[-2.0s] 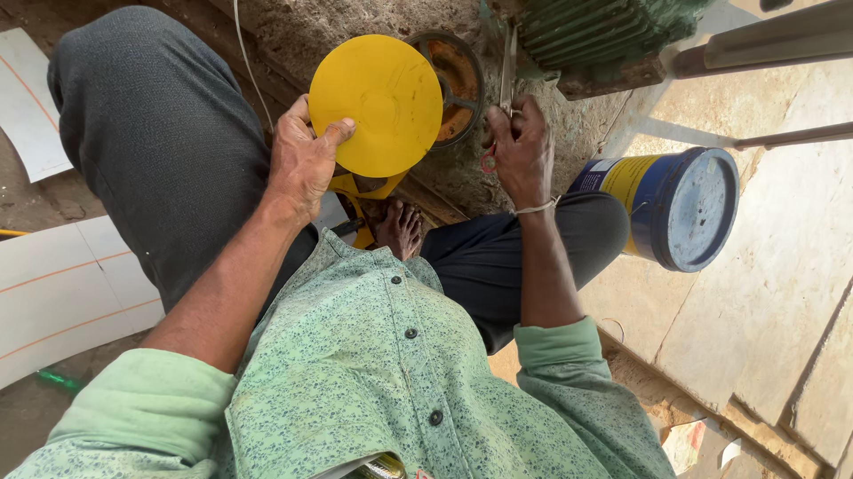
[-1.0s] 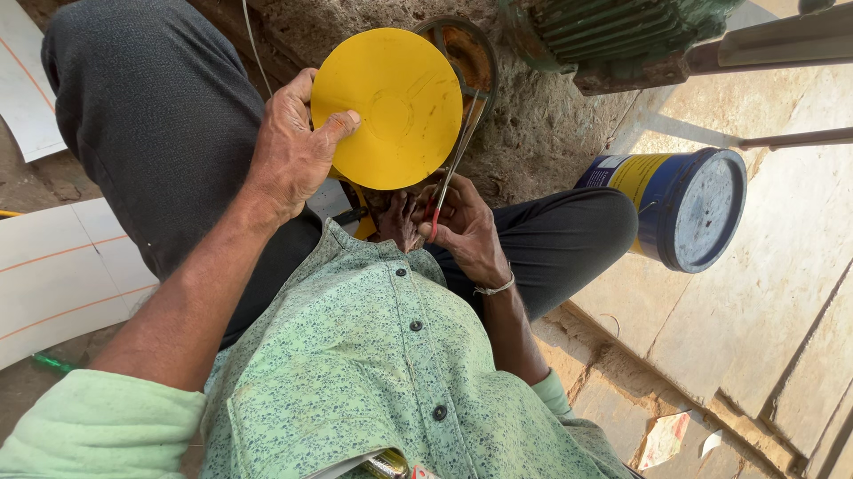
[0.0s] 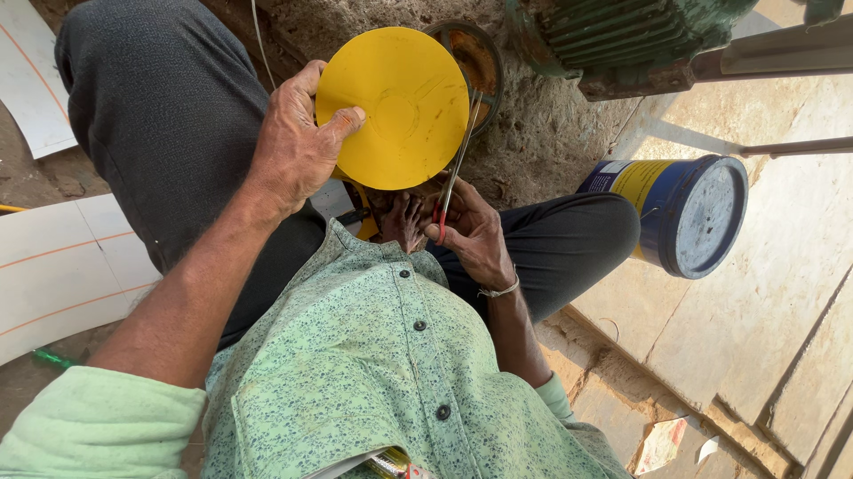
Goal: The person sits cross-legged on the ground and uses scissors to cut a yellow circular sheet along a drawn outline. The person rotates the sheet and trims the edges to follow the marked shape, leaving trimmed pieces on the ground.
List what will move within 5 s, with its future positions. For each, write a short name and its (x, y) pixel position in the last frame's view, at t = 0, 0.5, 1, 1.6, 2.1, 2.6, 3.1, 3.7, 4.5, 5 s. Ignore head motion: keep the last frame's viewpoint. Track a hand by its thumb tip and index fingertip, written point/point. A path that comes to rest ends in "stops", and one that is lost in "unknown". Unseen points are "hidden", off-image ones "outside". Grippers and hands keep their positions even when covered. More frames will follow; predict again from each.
yellow circular sheet: (392, 108) (392, 111) (391, 112) (389, 119) (390, 126) (392, 138) (386, 132) (388, 132) (393, 152) (388, 143)
left hand: (361, 113)/(360, 98) (361, 113)/(357, 100) (363, 115)/(360, 99) (358, 121)/(356, 109) (360, 123)/(358, 114) (362, 132)/(361, 121) (355, 127)/(356, 114) (358, 126)/(358, 114) (363, 141)/(366, 126) (357, 133)/(358, 112)
right hand: (427, 232)/(439, 174) (429, 236)/(439, 177) (429, 236)/(439, 177) (430, 238)/(437, 181) (432, 239)/(437, 182) (437, 234)/(440, 181) (435, 243)/(441, 183) (438, 242)/(444, 184) (451, 242)/(452, 181) (443, 245)/(447, 186)

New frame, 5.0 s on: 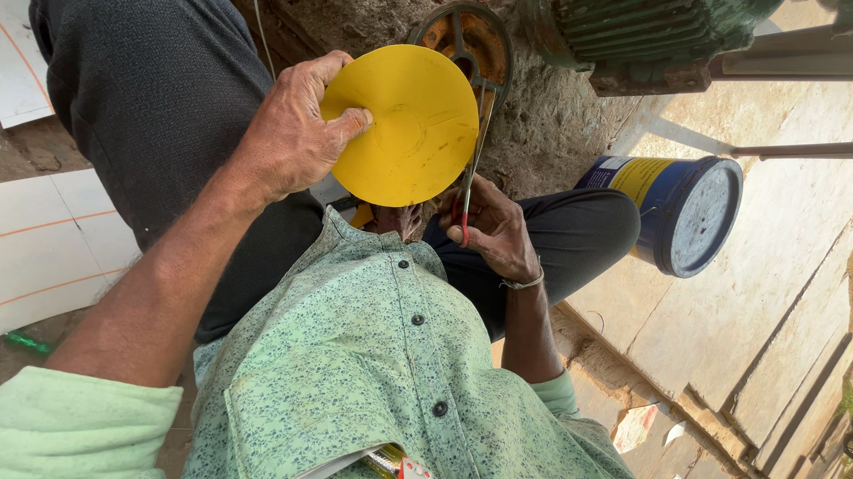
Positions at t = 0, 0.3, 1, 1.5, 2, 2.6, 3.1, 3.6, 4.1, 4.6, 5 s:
yellow circular sheet: (401, 125) (400, 125) (377, 82) (355, 51) (359, 51) (363, 55) (368, 56) (401, 93) (408, 148) (504, 247) (512, 267)
red-handled scissors: (473, 165) (473, 166) (541, 111) (539, 119) (545, 82) stops
left hand: (369, 111)/(371, 89) (365, 112)/(368, 89) (348, 91)/(345, 71) (330, 62)/(330, 38) (335, 62)/(333, 38) (335, 66)/(332, 41) (344, 65)/(342, 42) (361, 90)/(334, 35) (368, 173)/(387, 151) (311, 379)/(464, 279) (425, 346)/(472, 299)
right hand: (449, 234)/(456, 173) (448, 233)/(455, 173) (539, 161)/(551, 116) (537, 149)/(543, 136) (466, 132)/(454, 102) (402, 202)/(382, 185) (419, 357)/(379, 367) outside outside outside outside

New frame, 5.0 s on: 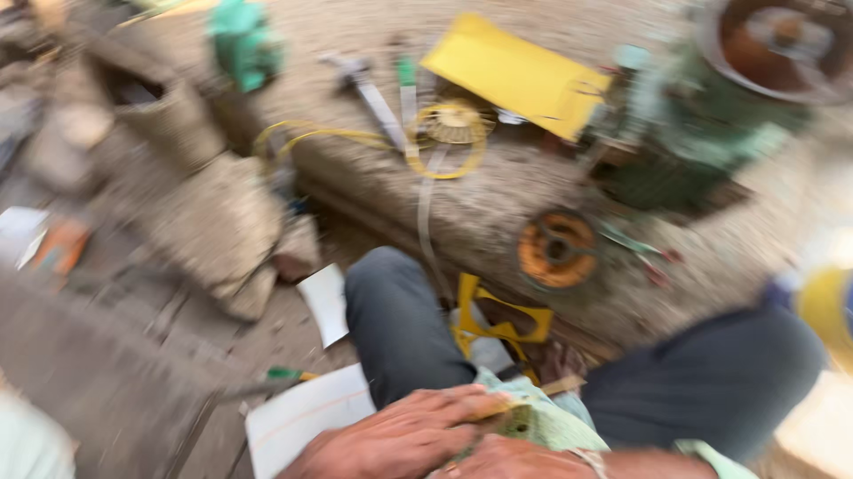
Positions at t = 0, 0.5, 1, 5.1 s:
yellow circular sheet: (496, 412) (403, 380) (428, 365) (533, 289)
left hand: (443, 464)/(477, 437) (444, 394)/(456, 370) (478, 350)/(489, 326) (509, 301)/(502, 263)
right hand: outside (565, 456)/(529, 424) (609, 426)/(590, 392) (579, 323)/(578, 325)

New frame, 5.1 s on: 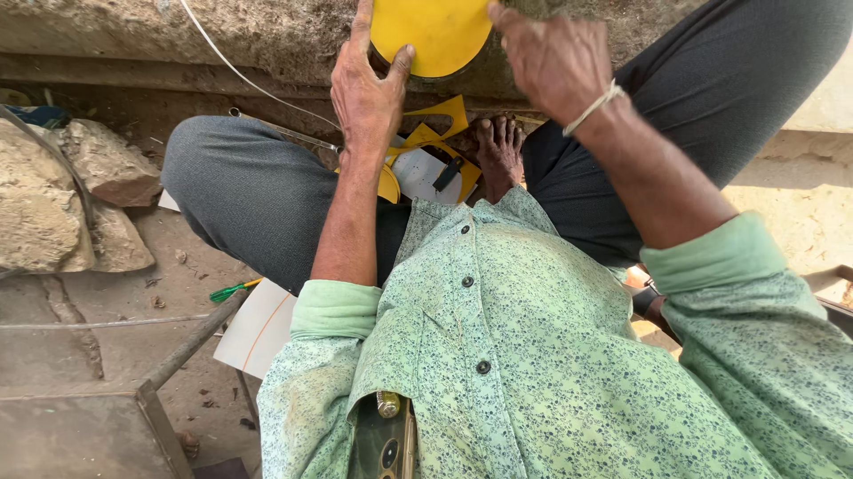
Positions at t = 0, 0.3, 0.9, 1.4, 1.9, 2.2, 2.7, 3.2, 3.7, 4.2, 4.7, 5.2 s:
yellow circular sheet: (432, 16) (436, 21) (428, 22) (429, 11) (423, 14) outside outside outside outside outside outside outside
left hand: (411, 56)/(366, 4) (415, 56)/(371, 4) (420, 64)/(365, 2) (382, 56)/(358, 32) (399, 56)/(358, 10) outside outside outside outside (469, 8)/outside (491, 25)/outside (447, 1)/outside
right hand: (514, 30)/(518, 30) (484, 69)/(484, 67) (435, 8)/outside (408, 44)/outside (412, 29)/outside outside outside outside outside outside outside outside

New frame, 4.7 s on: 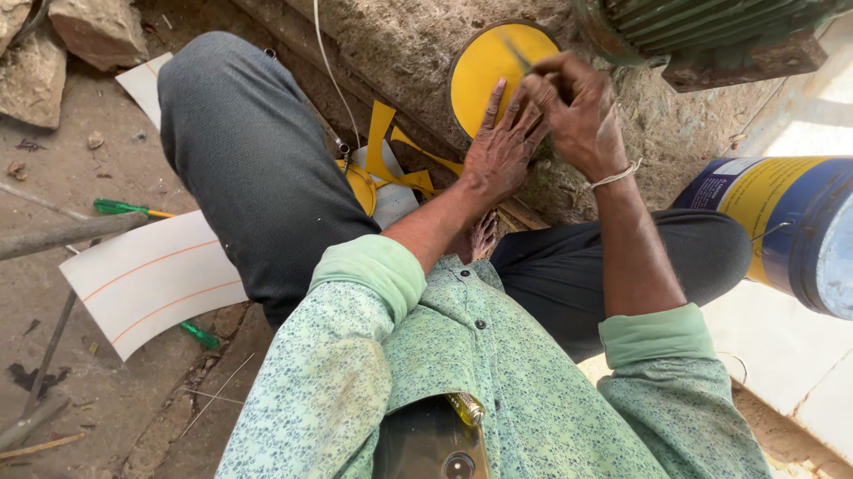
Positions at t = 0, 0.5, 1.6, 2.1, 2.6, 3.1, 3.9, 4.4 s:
red-handled scissors: (536, 75) (625, 81) (538, 71) (542, 74) (543, 82) (549, 78) (544, 86) (528, 120)
left hand: (541, 162)/(557, 107) (526, 127)/(559, 91) (548, 163)/(555, 121) (546, 166)/(550, 122) (548, 164)/(553, 122) (545, 166)/(554, 123) (534, 164)/(546, 132) (539, 157)/(564, 97)
right hand: (532, 78)/(540, 73) (607, 80)/(605, 76) (496, 71)/(489, 59) (497, 75)/(485, 64) (493, 91)/(484, 86) (496, 74)/(492, 64) (492, 88)/(484, 81) (569, 74)/(564, 72)

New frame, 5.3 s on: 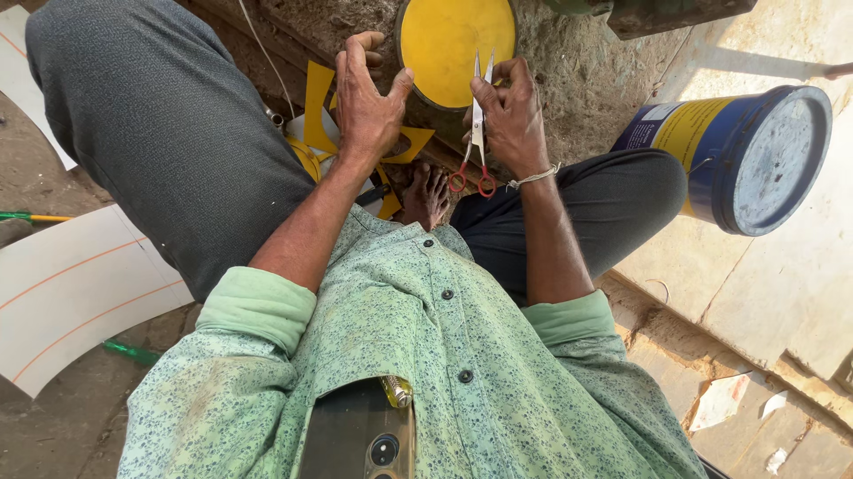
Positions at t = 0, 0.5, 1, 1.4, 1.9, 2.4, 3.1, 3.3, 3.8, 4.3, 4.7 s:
yellow circular sheet: (457, 45) (452, 46) (462, 61) (449, 93) (386, 37) (395, 53) (404, 62) (405, 65) (407, 69) (409, 67) (415, 69)
red-handled scissors: (477, 126) (478, 109) (490, 139) (467, 177) (504, 126) (491, 118) (479, 145) (473, 144) (474, 145) (477, 143) (484, 140)
left hand: (410, 75)/(379, 37) (418, 84)/(384, 43) (381, 56)/(403, 68) (421, 102)/(435, 93) (376, 84)/(362, 62) (395, 105)/(380, 82) (395, 111)/(382, 87) (396, 112)/(381, 88) (398, 113)/(383, 87) (399, 115)/(388, 93) (405, 115)/(393, 94)
right hand: (474, 78)/(490, 73) (463, 59)/(470, 54) (474, 86)/(479, 81) (455, 124)/(445, 102) (496, 117)/(485, 103) (475, 156)/(475, 114) (446, 213)/(453, 151) (444, 213)/(451, 150) (444, 212)/(452, 150) (445, 211)/(453, 151) (452, 209)/(462, 147)

